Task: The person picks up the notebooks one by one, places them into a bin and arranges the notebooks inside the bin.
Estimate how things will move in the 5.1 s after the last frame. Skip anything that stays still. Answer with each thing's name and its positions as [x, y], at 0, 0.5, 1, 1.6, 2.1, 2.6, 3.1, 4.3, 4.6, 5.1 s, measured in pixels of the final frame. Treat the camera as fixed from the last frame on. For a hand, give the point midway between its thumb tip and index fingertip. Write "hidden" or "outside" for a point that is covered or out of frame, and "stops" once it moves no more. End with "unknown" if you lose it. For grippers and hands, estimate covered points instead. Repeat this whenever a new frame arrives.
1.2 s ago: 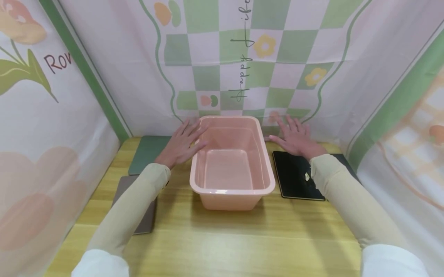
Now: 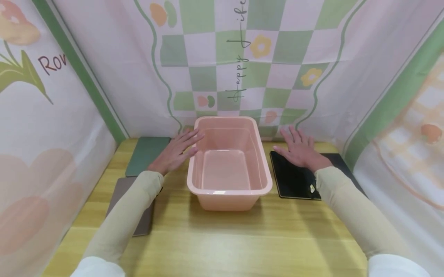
right hand: [287, 138] [290, 144] [296, 150] [302, 160] [304, 163] [304, 166] stops

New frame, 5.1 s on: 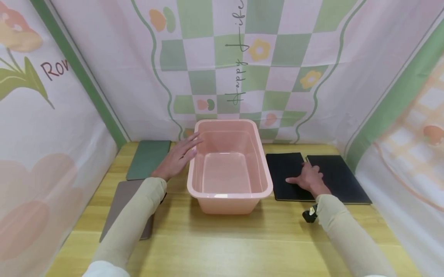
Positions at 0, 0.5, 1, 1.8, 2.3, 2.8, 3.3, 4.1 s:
black notebook: [289, 176] [289, 177] [289, 176] [290, 175] [293, 173] [298, 170] [303, 164] [307, 151]
right hand: [305, 171] [307, 172] [308, 170] [311, 169] [313, 165] [320, 162] [325, 156] [331, 143]

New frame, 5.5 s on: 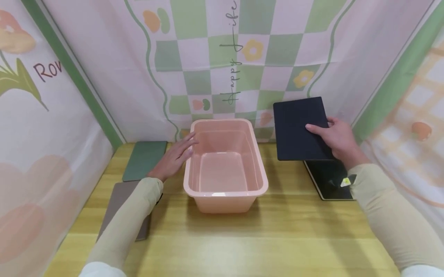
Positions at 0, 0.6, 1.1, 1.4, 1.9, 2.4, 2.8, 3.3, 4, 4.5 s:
black notebook: [302, 129] [294, 123] [283, 118] [274, 116] [264, 115] [256, 115] [250, 119] [243, 119] [233, 127] [227, 131]
right hand: [324, 120] [314, 113] [302, 109] [293, 105] [282, 106] [275, 108] [269, 109] [262, 111] [251, 118] [244, 123]

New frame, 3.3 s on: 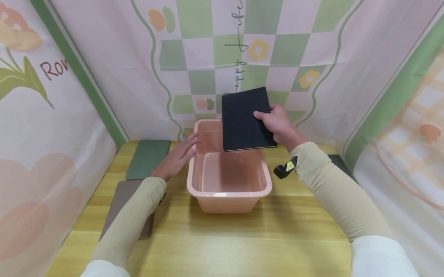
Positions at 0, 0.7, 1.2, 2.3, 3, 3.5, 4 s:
black notebook: [248, 119] [237, 127] [231, 131] [228, 142] [223, 144] [221, 148] [220, 153]
right hand: [267, 112] [256, 118] [248, 123] [243, 129] [238, 132] [238, 139] [240, 143]

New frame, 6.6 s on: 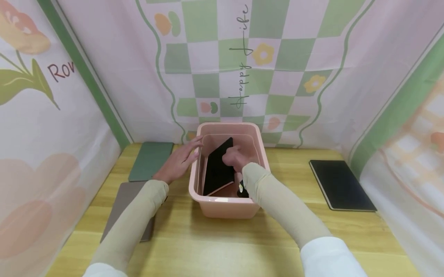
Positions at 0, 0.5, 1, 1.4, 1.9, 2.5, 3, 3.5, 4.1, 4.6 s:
black notebook: [220, 168] [223, 169] [222, 171] [224, 171] [224, 172] stops
right hand: [236, 153] [238, 162] [239, 160] [238, 157] [235, 158] [227, 151] [229, 143] [230, 137] [228, 133] unknown

